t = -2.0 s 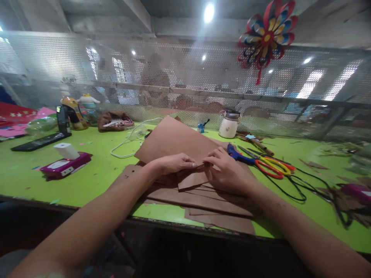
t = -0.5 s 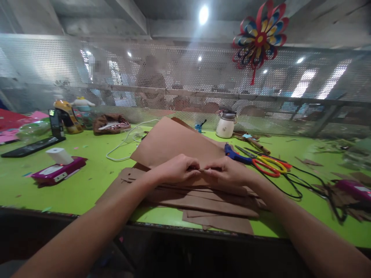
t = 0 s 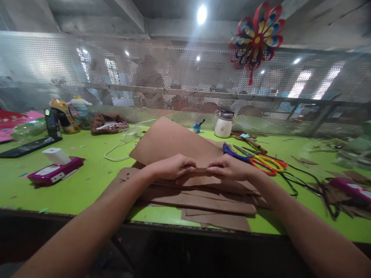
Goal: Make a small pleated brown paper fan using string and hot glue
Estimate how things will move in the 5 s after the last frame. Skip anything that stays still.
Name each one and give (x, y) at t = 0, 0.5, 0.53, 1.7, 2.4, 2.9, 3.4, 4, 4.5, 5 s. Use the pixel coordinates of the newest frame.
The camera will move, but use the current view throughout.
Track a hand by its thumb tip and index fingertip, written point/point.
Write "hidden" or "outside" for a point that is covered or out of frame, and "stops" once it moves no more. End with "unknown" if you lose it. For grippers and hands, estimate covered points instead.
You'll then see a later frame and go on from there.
pleated brown paper strip: (201, 174) (202, 173) (202, 172) (200, 171) (200, 174) (201, 174) (202, 174) (204, 174) (200, 170) (191, 171)
left hand: (197, 171)/(192, 178) (198, 170)/(189, 175) (198, 169)/(189, 174) (193, 149)/(195, 150) (198, 174)/(198, 174) (198, 173)/(198, 175) (196, 172)/(198, 176) (193, 175)/(198, 178) (198, 172)/(201, 171) (196, 165)/(189, 177)
right hand: (209, 172)/(213, 179) (212, 171)/(215, 178) (212, 171)/(215, 177) (204, 169)/(203, 174) (206, 175)/(204, 177) (209, 176)/(209, 179) (214, 178)/(211, 179) (214, 177)/(216, 179) (209, 180)/(208, 180) (203, 171)/(200, 168)

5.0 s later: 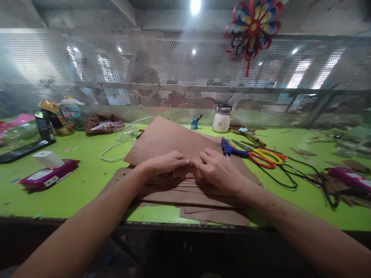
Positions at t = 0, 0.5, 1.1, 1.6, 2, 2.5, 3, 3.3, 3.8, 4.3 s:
pleated brown paper strip: (188, 169) (197, 162) (199, 162) (198, 161) (199, 162) (198, 156) (198, 156) (200, 146) (211, 165) (199, 167)
left hand: (193, 163)/(186, 174) (194, 162)/(193, 168) (194, 163)/(192, 165) (198, 165)/(197, 165) (196, 164)/(191, 170) (189, 160)/(187, 163) (190, 160)/(183, 168) (189, 157)/(188, 161) (202, 181)/(206, 192) (198, 162)/(198, 163)
right hand: (201, 168)/(197, 165) (202, 161)/(197, 160) (205, 162)/(204, 162) (198, 175)/(194, 168) (205, 162)/(211, 166) (211, 151)/(212, 155) (213, 151)/(213, 155) (223, 138)/(213, 138) (211, 170)/(206, 168) (203, 170)/(202, 173)

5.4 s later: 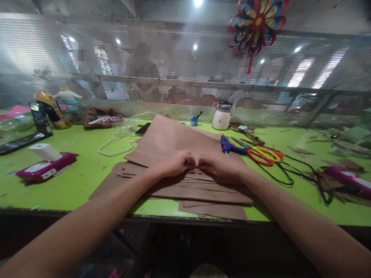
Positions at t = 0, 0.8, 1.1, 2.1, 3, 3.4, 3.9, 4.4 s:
pleated brown paper strip: (197, 166) (198, 167) (198, 167) (197, 166) (195, 163) (196, 160) (199, 157) (199, 157)
left hand: (194, 167)/(195, 168) (191, 166)/(194, 169) (191, 166)/(195, 170) (191, 171)/(193, 173) (197, 162)/(195, 169) (199, 158)/(198, 164) (203, 159)/(201, 163) (201, 161)/(199, 167)
right hand: (202, 167)/(202, 171) (210, 171)/(209, 173) (209, 171)/(209, 173) (207, 174)/(206, 175) (200, 164)/(199, 160) (203, 149)/(200, 151) (203, 148)/(204, 154) (206, 149)/(207, 154)

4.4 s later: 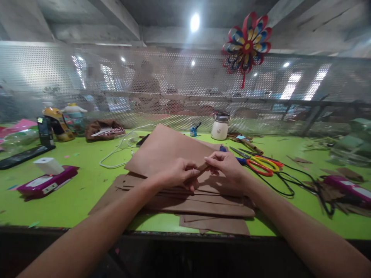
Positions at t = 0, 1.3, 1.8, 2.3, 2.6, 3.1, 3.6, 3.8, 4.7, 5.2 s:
pleated brown paper strip: (200, 169) (201, 165) (207, 175) (192, 155) (185, 147) (182, 148) (180, 146) (175, 141) (169, 137) (170, 136)
scissors with red and yellow handles: (257, 162) (257, 162) (257, 162) (257, 162) (256, 159) (251, 161) (257, 145) (235, 134) (204, 164) (205, 161)
right hand: (207, 161)/(208, 166) (227, 141)/(228, 147) (209, 155)/(209, 161) (240, 133)/(238, 140) (249, 152)/(251, 154) (261, 166)/(252, 160) (257, 149)/(257, 142) (234, 147)/(233, 134) (204, 179)/(204, 169) (205, 179)/(204, 165)

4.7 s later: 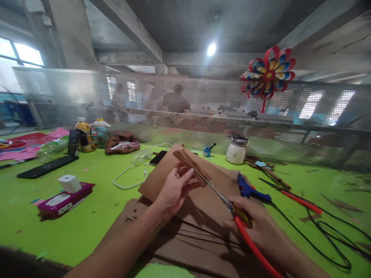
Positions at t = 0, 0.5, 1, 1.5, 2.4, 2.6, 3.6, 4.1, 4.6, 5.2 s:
pleated brown paper strip: (191, 168) (192, 167) (193, 167) (193, 167) (193, 167) (193, 168) (200, 175) (201, 176) (201, 177) (203, 179)
left hand: (194, 171)/(191, 163) (196, 170)/(193, 159) (196, 171)/(192, 156) (197, 171)/(191, 155) (195, 170)/(193, 157) (196, 172)/(196, 164) (205, 180)/(201, 170) (205, 180)/(201, 167) (207, 182)/(202, 167) (207, 184)/(202, 165)

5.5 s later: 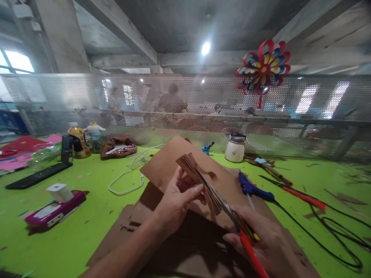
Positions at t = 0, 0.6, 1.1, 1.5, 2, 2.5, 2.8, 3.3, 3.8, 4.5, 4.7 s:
pleated brown paper strip: (201, 183) (204, 187) (205, 189) (209, 193) (210, 194) (212, 197) (212, 196) (212, 198) (201, 186) (206, 197) (208, 203)
scissors with red and yellow handles: (234, 218) (234, 216) (234, 218) (234, 216) (234, 217) (236, 216) (236, 216) (237, 217) (293, 181) (232, 216) (230, 226)
left hand: (204, 187)/(197, 166) (208, 191)/(201, 171) (208, 192)/(201, 171) (213, 197)/(206, 174) (213, 198)/(207, 177) (215, 202)/(209, 179) (215, 201)/(209, 178) (216, 203)/(210, 178) (204, 188)/(201, 173) (206, 202)/(209, 185) (206, 209)/(213, 190)
right hand: (229, 233)/(227, 214) (228, 230)/(226, 211) (228, 231)/(225, 215) (228, 228)/(225, 210) (230, 229)/(227, 212) (234, 228)/(228, 209) (234, 229)/(229, 210) (231, 230)/(229, 211) (281, 178)/(268, 176) (233, 217)/(228, 205) (231, 226)/(232, 221)

